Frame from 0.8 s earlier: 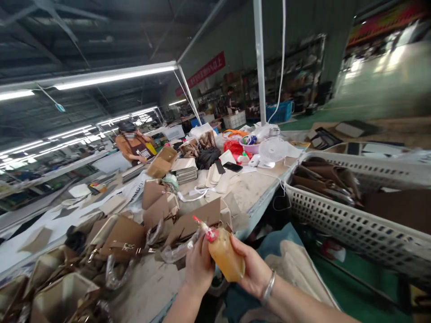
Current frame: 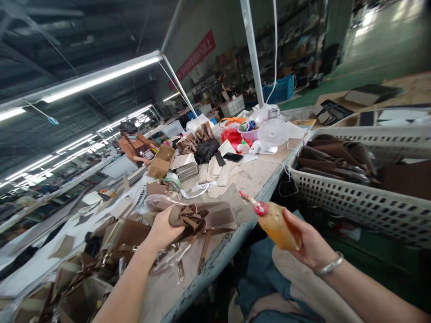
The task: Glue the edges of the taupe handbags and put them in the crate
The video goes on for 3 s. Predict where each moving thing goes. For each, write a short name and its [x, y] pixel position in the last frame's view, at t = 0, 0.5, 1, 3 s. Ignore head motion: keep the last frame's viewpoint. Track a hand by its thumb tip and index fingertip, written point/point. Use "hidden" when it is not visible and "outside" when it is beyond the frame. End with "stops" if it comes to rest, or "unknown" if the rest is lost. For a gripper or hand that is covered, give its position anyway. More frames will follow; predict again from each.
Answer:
amber glue bottle with red nozzle: [276, 225] [234, 223] [232, 224] [241, 229]
taupe handbag with plastic-wrapped handles: [205, 223] [201, 226] [199, 237] [195, 223]
left hand: [183, 222]/[185, 210] [195, 226]/[197, 215] [198, 234]/[206, 218] [188, 227]/[197, 219]
right hand: [279, 210]/[268, 209] [233, 203]/[222, 210] [228, 203]/[218, 211] [239, 209]/[233, 215]

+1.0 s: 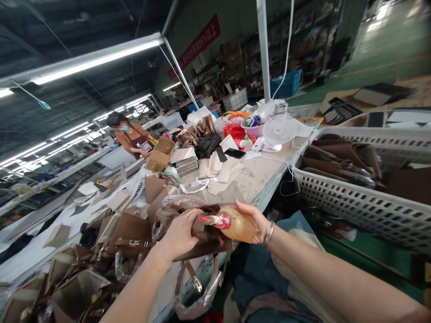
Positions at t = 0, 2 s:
amber glue bottle with red nozzle: [236, 224] [247, 232]
taupe handbag with plastic-wrapped handles: [201, 237] [196, 222]
left hand: [199, 232]/[208, 216] [188, 224]/[198, 217]
right hand: [232, 201]/[221, 211] [247, 211]/[238, 216]

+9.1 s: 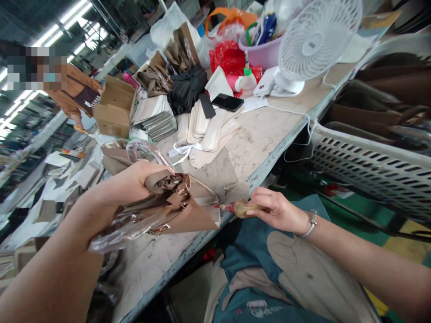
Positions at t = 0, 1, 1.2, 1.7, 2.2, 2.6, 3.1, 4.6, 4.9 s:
amber glue bottle with red nozzle: [244, 209] [237, 199] [239, 197] [239, 195] [246, 204] [244, 197] [246, 208] [247, 211] [245, 205]
taupe handbag with plastic-wrapped handles: [181, 206] [187, 216] [188, 216] [188, 217] [190, 217] [190, 217] [190, 217] [189, 222] [188, 224]
left hand: [169, 194]/[173, 188] [170, 214]/[182, 208] [172, 214]/[184, 209] [173, 213]/[185, 205] [175, 214]/[186, 207] [175, 214]/[186, 208] [176, 214]/[187, 207] [171, 225]/[186, 216] [169, 233]/[186, 223]
right hand: [249, 211]/[249, 213] [236, 197]/[240, 201] [236, 194]/[240, 197] [237, 191]/[242, 193] [241, 198]/[248, 201] [240, 193]/[245, 194] [244, 203]/[249, 205] [244, 209]/[250, 211] [244, 203]/[247, 205]

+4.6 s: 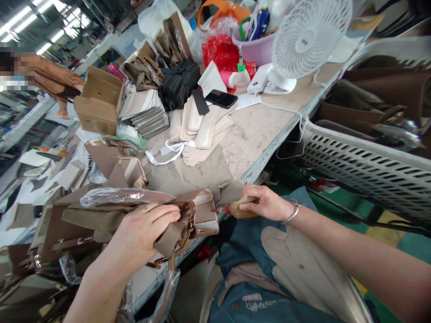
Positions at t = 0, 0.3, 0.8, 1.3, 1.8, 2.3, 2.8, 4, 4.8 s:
amber glue bottle with red nozzle: [242, 208] [240, 202] [241, 204] [251, 220] [248, 231] [252, 231] [247, 239] [245, 246] [240, 239]
taupe handbag with plastic-wrapped handles: [183, 221] [182, 224] [181, 228] [172, 240] [171, 251] [170, 254] [172, 254] [169, 252] [165, 252]
left hand: [165, 224]/[181, 215] [162, 234]/[180, 222] [162, 242]/[180, 232] [162, 274]/[187, 260] [159, 315]/[195, 290] [160, 320]/[191, 305] outside/[191, 310] [152, 319]/[186, 303] [150, 320]/[182, 307]
right hand: [240, 206]/[245, 208] [240, 200]/[243, 202] [237, 202]/[243, 202] [247, 219]/[252, 218] [244, 229]/[251, 232] [246, 226]/[255, 226] [245, 234]/[250, 238] [241, 241]/[250, 244] [243, 241]/[243, 244]

